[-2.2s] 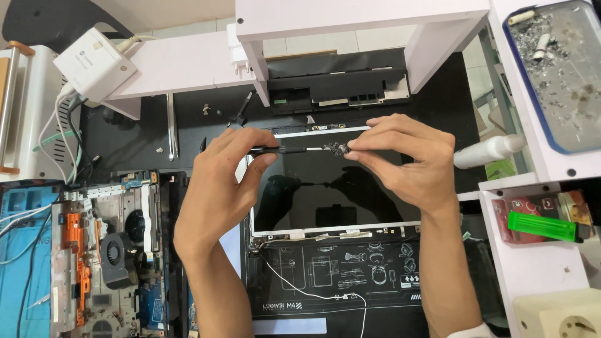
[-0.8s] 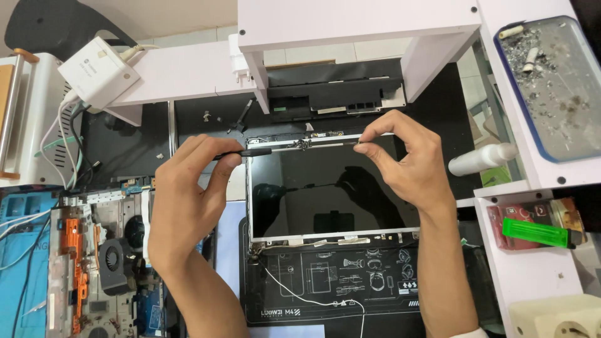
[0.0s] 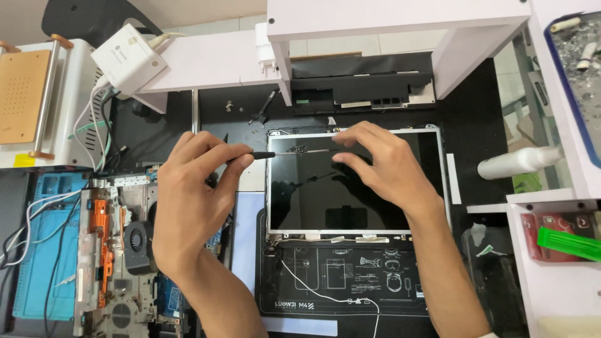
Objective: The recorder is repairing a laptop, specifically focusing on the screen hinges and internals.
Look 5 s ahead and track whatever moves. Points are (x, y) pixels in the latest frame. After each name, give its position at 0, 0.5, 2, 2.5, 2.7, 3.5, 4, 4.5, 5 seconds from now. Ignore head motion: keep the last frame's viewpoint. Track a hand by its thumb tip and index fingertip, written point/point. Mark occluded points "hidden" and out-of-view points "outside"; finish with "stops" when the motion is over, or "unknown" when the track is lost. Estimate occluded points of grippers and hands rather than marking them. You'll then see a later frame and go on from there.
black-handled precision screwdriver with magnet: (269, 155) (232, 135) hidden hidden hidden hidden hidden hidden hidden
left hand: (249, 159)/(247, 149) (217, 141)/(219, 131) (261, 122)/(246, 113) (260, 112)/(261, 102) (266, 109)/(269, 101) (254, 115)/(255, 108) (271, 114)/(252, 108) (272, 115)/(256, 112) (257, 113)/(254, 116)
right hand: (337, 157)/(339, 134) (293, 189)/(291, 154) stops

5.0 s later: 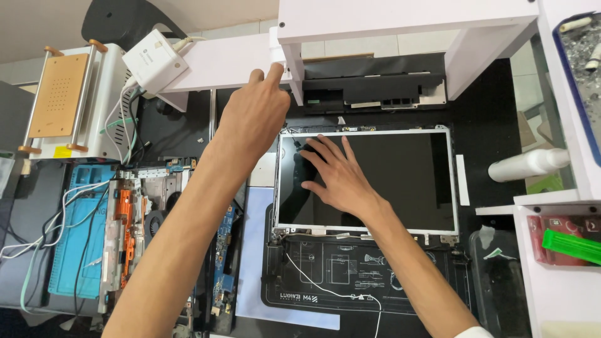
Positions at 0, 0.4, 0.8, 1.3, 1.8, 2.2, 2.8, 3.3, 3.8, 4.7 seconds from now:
black-handled precision screwdriver with magnet: hidden hidden (257, 131) (251, 193) (258, 197) (259, 191) (262, 188) (267, 185) (275, 168) (332, 139)
left hand: (270, 109)/(267, 111) (272, 109)/(270, 112) (246, 136)/(234, 148) (264, 224)/(255, 231) (271, 224)/(262, 230) (273, 224)/(263, 224) (274, 223)/(264, 222) (279, 227)/(264, 219) (259, 182)/(258, 194) (311, 145)/(308, 134)
right hand: (305, 187)/(304, 154) (297, 192)/(289, 166) (288, 201)/(275, 182) (288, 200)/(277, 183) (288, 202)/(279, 194) (292, 205)/(280, 200) (304, 207)/(283, 211) (303, 208)/(282, 212) (314, 178)/(306, 164) (380, 145)/(379, 130)

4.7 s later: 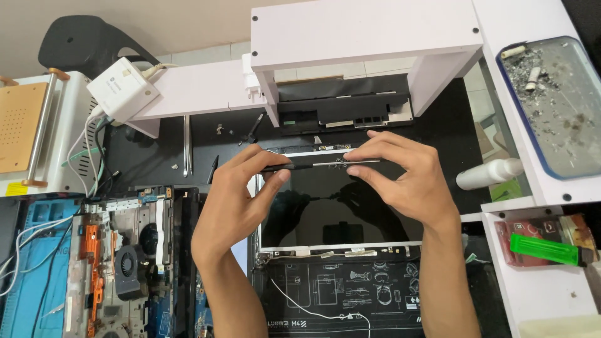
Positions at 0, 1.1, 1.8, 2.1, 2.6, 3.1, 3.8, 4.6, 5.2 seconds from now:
black-handled precision screwdriver with magnet: (308, 165) (305, 169) (305, 168) (303, 170) (290, 166) (273, 171) (277, 171) (234, 230) (240, 248)
left hand: (287, 173)/(285, 161) (284, 173)/(281, 167) (285, 172)/(281, 170) (286, 172)/(284, 168) (269, 168)/(265, 165) (248, 175)/(246, 168) (258, 177)/(252, 166) (224, 231)/(212, 236) (233, 251)/(228, 249)
right hand: (353, 169)/(351, 155) (344, 173)/(346, 160) (342, 169)/(346, 160) (343, 162)/(346, 158) (362, 147)/(366, 144) (363, 150)/(373, 150) (358, 157)/(365, 152) (284, 211)/(278, 199) (263, 245)/(257, 239)

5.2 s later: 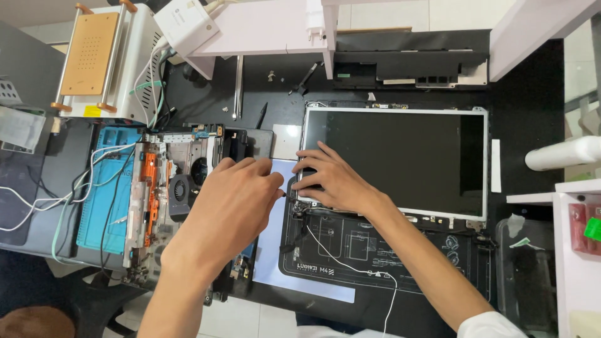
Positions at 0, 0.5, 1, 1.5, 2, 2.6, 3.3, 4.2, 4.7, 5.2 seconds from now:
black-handled precision screwdriver with magnet: (284, 194) (287, 192) hidden hidden hidden hidden (335, 122) (383, 101) (387, 103) (386, 108)
left hand: (276, 196)/(272, 193) (279, 192)/(274, 191) (286, 216)/(291, 199) (287, 214)/(286, 202) (289, 217)/(293, 206) (284, 215)/(284, 200) (317, 118)/(307, 116) (362, 97)/(355, 95) (363, 97)/(355, 99) (364, 98)/(355, 102)
right hand: (302, 198)/(296, 192) (302, 197)/(294, 190) (306, 197)/(301, 177) (308, 198)/(302, 177) (311, 197)/(304, 182) (309, 198)/(299, 181) (383, 136)/(380, 127) (428, 114)/(438, 95) (434, 112)/(442, 92) (434, 115)/(445, 99)

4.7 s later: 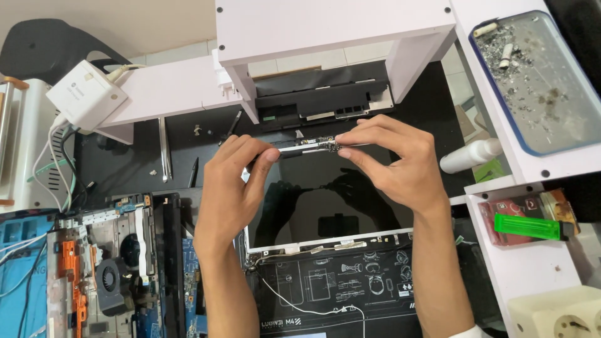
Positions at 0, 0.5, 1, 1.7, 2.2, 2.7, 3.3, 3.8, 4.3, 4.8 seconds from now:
black-handled precision screwdriver with magnet: (300, 152) (299, 158) (301, 161) (299, 160) (284, 155) (270, 155) (245, 186) (213, 267) (219, 265) (223, 262)
left hand: (276, 151)/(269, 153) (276, 153)/(270, 157) (280, 159)/(270, 163) (281, 159)/(270, 163) (263, 155)/(255, 157) (247, 155)/(240, 156) (230, 193)/(218, 188) (207, 272)/(201, 271) (205, 275)/(204, 270) (200, 283)/(205, 272)
right hand: (343, 153)/(344, 136) (344, 156)/(347, 142) (342, 161)/(343, 150) (339, 159)/(339, 148) (360, 135)/(364, 132) (362, 132)/(365, 129) (324, 161)/(322, 149) (248, 243)/(238, 216) (247, 252)/(240, 229) (247, 252)/(238, 229)

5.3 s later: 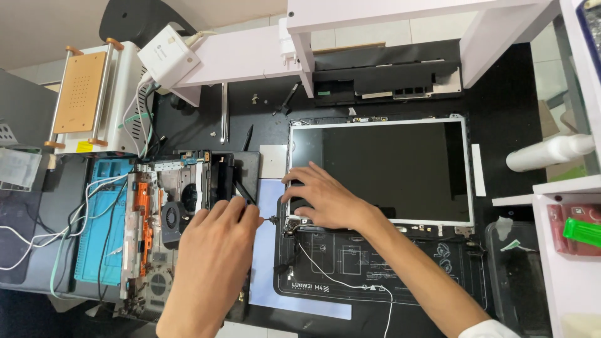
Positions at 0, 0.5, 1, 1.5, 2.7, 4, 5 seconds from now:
black-handled precision screwdriver with magnet: (263, 220) (267, 219) (267, 219) (264, 222) (283, 226) (274, 224) (282, 227)
left hand: (250, 230)/(251, 221) (257, 228)/(250, 225) (255, 229)/(254, 221) (253, 231)/(253, 223) (261, 242)/(263, 227) (263, 245)/(273, 222) (260, 244)/(262, 231)
right hand: (296, 217)/(287, 203) (300, 221)/(300, 217) (299, 224)/(301, 219) (294, 218)/(291, 203) (296, 217)/(291, 200) (294, 219)/(285, 192) (292, 218)/(282, 190)

